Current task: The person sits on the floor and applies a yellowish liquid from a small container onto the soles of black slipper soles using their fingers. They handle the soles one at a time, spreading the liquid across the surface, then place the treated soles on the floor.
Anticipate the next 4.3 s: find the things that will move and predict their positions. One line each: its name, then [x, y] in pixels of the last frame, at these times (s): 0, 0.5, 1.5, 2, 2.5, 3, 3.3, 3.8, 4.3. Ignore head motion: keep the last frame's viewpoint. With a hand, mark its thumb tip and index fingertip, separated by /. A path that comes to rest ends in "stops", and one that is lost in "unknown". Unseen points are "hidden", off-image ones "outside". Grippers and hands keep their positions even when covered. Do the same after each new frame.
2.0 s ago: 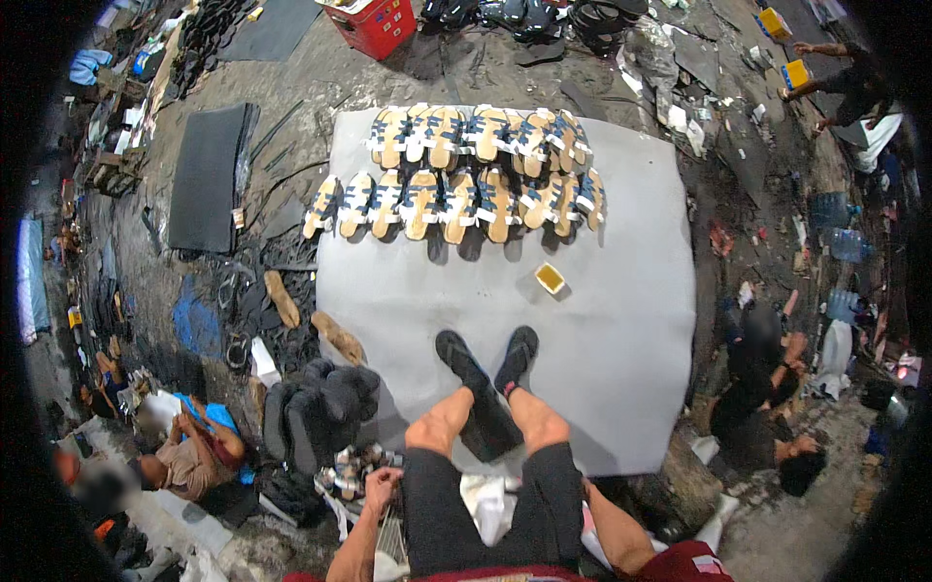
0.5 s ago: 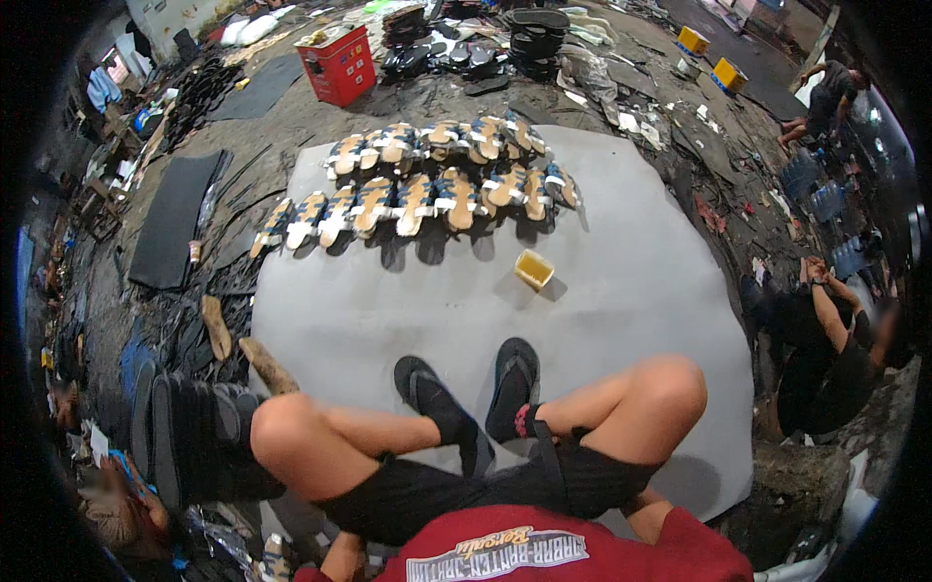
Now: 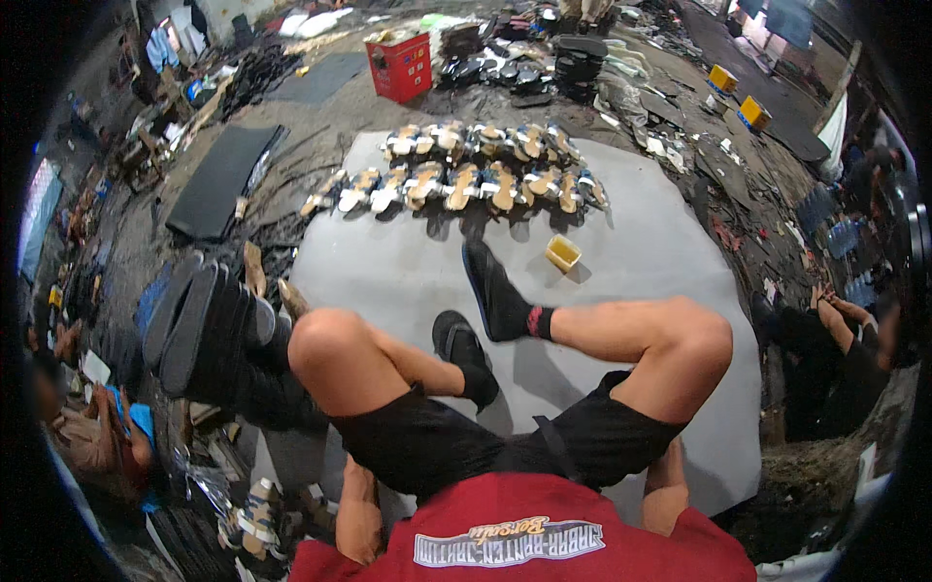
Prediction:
small tub of yellow glue: [562, 253] [562, 253] [564, 262] [547, 215] [536, 94] [501, 301] [499, 310] [494, 302] [496, 299]
black slipper sole: [194, 327] [194, 327] [194, 327] [194, 327] [194, 327] [194, 327] [194, 327] [194, 327] [158, 369]
left hand: [368, 380]/[376, 370] [366, 391]/[386, 382] [412, 352]/[376, 330] [410, 344]/[378, 321] [413, 343]/[382, 319] [417, 335]/[381, 324] [298, 372]/[268, 392] [198, 387]/[161, 392] [133, 441]/[121, 404]
right hand: [682, 331]/[676, 315] [645, 393]/[629, 389] [561, 283]/[580, 253] [555, 238]/[570, 196] [584, 135]/[591, 92] [518, 314]/[525, 269] [518, 328]/[516, 283] [511, 323]/[520, 284] [497, 332]/[501, 306]

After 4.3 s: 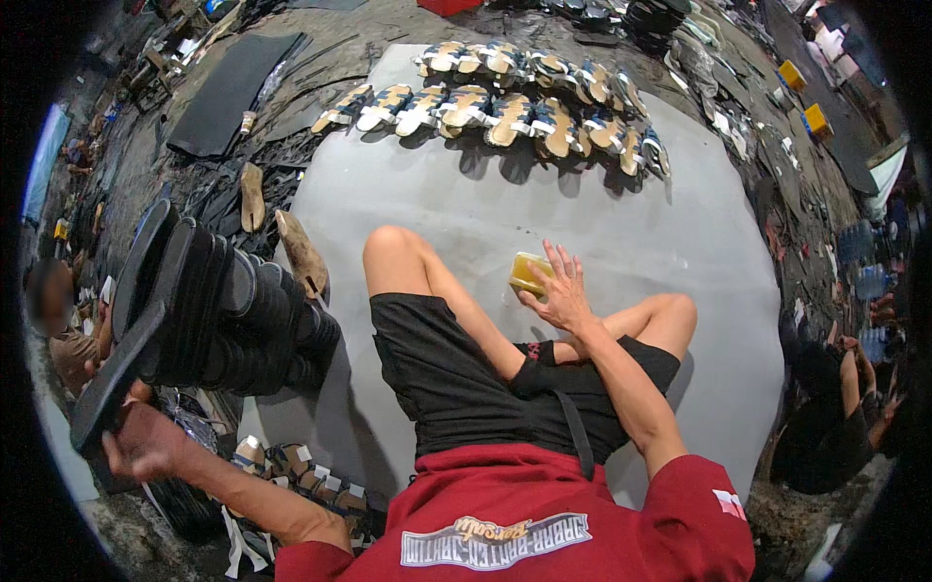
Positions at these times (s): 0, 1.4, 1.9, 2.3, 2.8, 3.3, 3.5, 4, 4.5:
black slipper sole: [119, 372] [477, 326] [485, 360] [483, 369] [471, 368] [455, 349] [424, 338] [424, 335] [480, 317]
left hand: [112, 448]/[97, 396] [428, 341]/[454, 297] [423, 322]/[475, 296] [434, 304]/[490, 291] [432, 295]/[491, 288] [411, 291]/[470, 279] [379, 296]/[456, 289] [375, 319]/[431, 299] [425, 301]/[474, 285]
right hand: [522, 297]/[530, 265] [484, 341]/[491, 257] [487, 333]/[484, 264] [494, 329]/[480, 272] [495, 341]/[467, 293] [488, 391]/[448, 344] [559, 259]/[543, 236] [557, 271]/[551, 260] [513, 343]/[473, 298]

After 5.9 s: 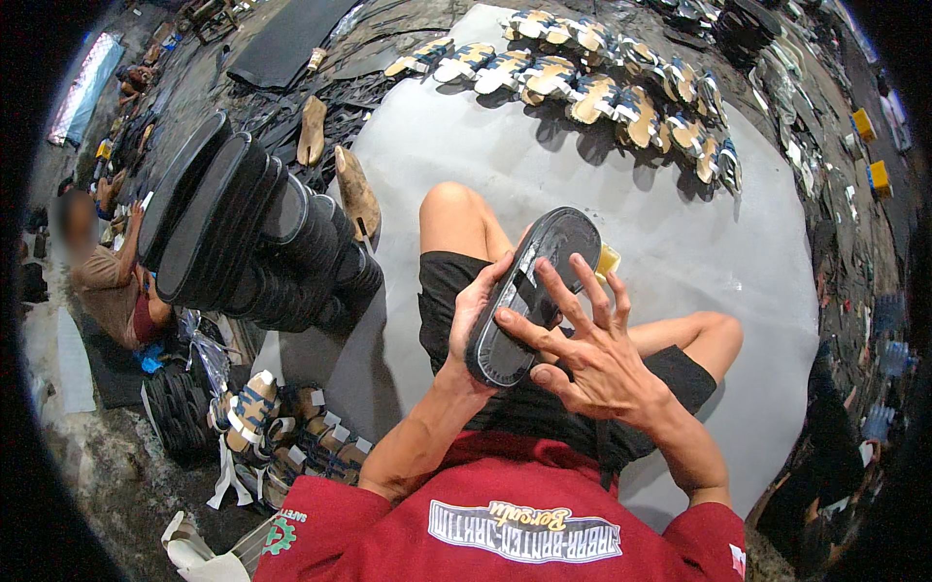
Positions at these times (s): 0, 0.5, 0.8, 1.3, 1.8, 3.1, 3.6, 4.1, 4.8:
black slipper sole: [533, 297] [533, 300] [541, 308] [533, 341] [449, 305] [497, 311] [516, 316] [522, 334] [500, 354]
left hand: [499, 258]/[539, 240] [504, 263]/[541, 243] [502, 273]/[548, 257] [508, 290]/[551, 281] [373, 243]/[423, 212] [418, 242]/[476, 217] [439, 244]/[497, 196] [463, 245]/[522, 214] [492, 234]/[554, 236]
right hand: [527, 370]/[500, 322] [520, 395]/[487, 355] [526, 397]/[490, 366] [549, 371]/[544, 277] [596, 269]/[603, 246] [612, 267]/[596, 271] [526, 308]/[515, 232] [527, 305]/[516, 233] [550, 298]/[524, 244]

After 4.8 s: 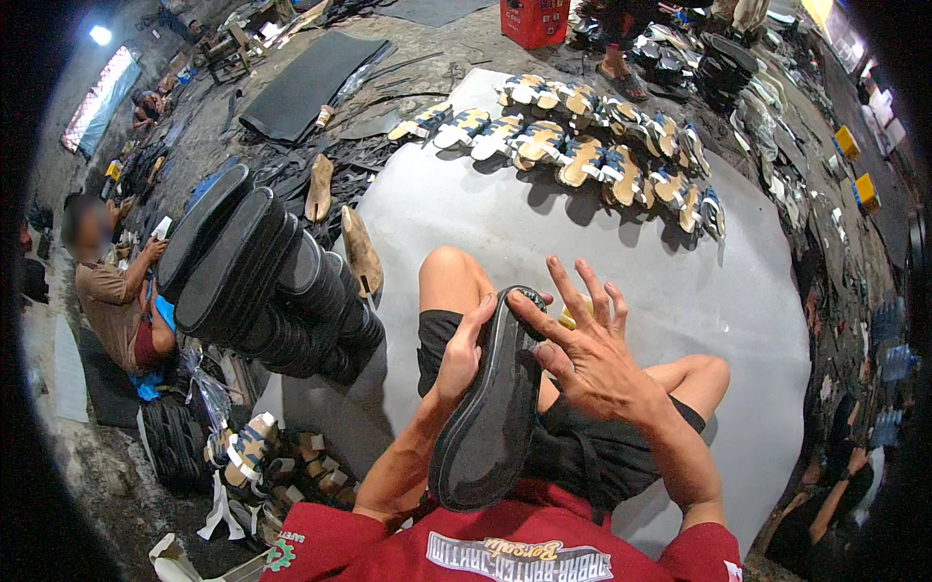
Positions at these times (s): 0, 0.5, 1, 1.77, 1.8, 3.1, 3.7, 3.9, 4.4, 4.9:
black slipper sole: [492, 400] [485, 402] [486, 398] [472, 346] [472, 344] [521, 325] [517, 331] [518, 332] [529, 335] [524, 329]
left hand: [485, 294]/[540, 295] [490, 298]/[542, 305] [483, 292]/[527, 297] [420, 321]/[471, 311] [422, 319]/[472, 308] [488, 314]/[532, 303] [488, 319]/[524, 309] [490, 321]/[523, 308] [495, 317]/[526, 314] [490, 309]/[523, 305]
right hand: [537, 349]/[513, 303] [540, 363]/[511, 323] [523, 396]/[493, 354] [582, 325]/[578, 312] [581, 325]/[577, 313] [545, 350]/[532, 299] [516, 390]/[497, 344] [512, 405]/[485, 363] [521, 442]/[486, 410] [520, 438]/[487, 407]

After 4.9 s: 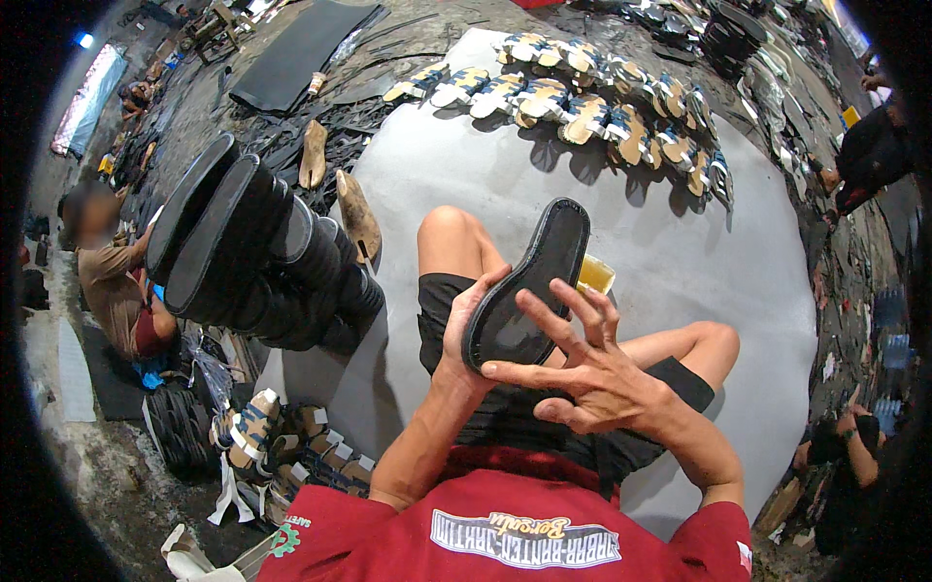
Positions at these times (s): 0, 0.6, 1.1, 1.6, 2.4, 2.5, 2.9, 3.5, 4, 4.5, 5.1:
black slipper sole: [530, 291] [546, 276] [520, 266] [519, 259] [530, 265] [543, 265] [582, 267] [617, 266] [651, 264] [729, 238] [732, 259]
left hand: [494, 269]/[529, 265] [480, 270]/[517, 258] [446, 256]/[502, 245] [449, 259]/[504, 245] [479, 258]/[523, 247] [482, 259]/[526, 250] [476, 266]/[517, 254] [484, 253]/[538, 250] [518, 265]/[558, 276] [406, 280]/[434, 262] [188, 264]/[145, 243]
right hand: [528, 409]/[492, 375] [530, 369]/[509, 327] [615, 265]/[602, 256] [620, 272]/[605, 275] [549, 334]/[528, 296] [539, 345]/[517, 300] [549, 337]/[532, 300] [538, 356]/[522, 317] [614, 318]/[632, 245] [700, 257]/[738, 242] [658, 274]/[677, 244]

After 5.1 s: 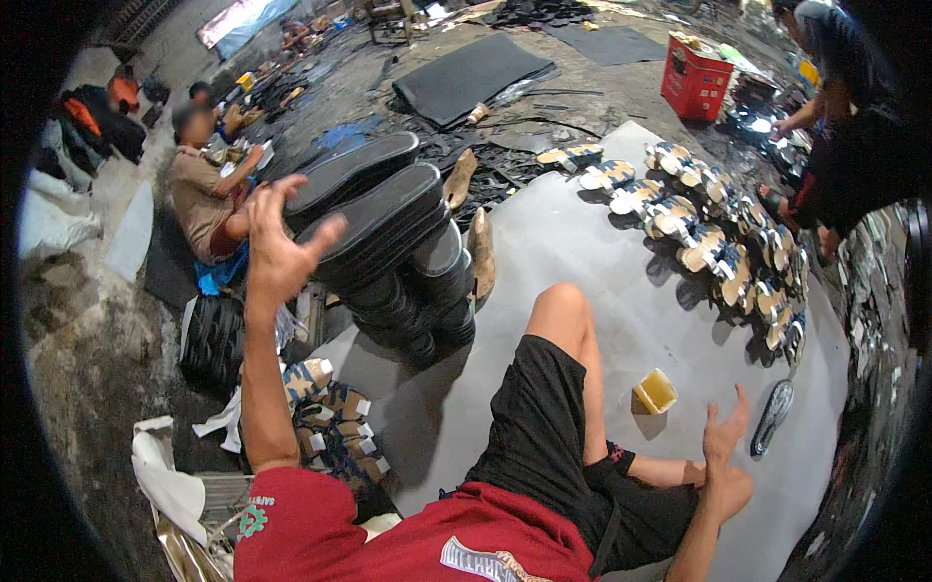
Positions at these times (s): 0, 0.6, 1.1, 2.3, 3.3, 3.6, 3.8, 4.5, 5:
black slipper sole: [371, 212] [335, 204] [547, 451] [600, 425] [583, 432] [578, 429] [578, 426] [560, 372] [562, 365]
left hand: [338, 226]/[301, 184] [285, 220]/[242, 194] [532, 383]/[581, 400] [575, 379]/[617, 383] [593, 354]/[636, 367] [596, 352]/[637, 370] [597, 352]/[641, 371] [541, 320]/[603, 334] [536, 334]/[584, 337]
right hand: [713, 409]/[738, 388] [642, 401]/[651, 388] [711, 397]/[675, 395] [627, 411]/[652, 356] [618, 416]/[626, 365] [613, 426]/[615, 376] [603, 435]/[605, 383] [678, 391]/[687, 369] [677, 403]/[672, 392]

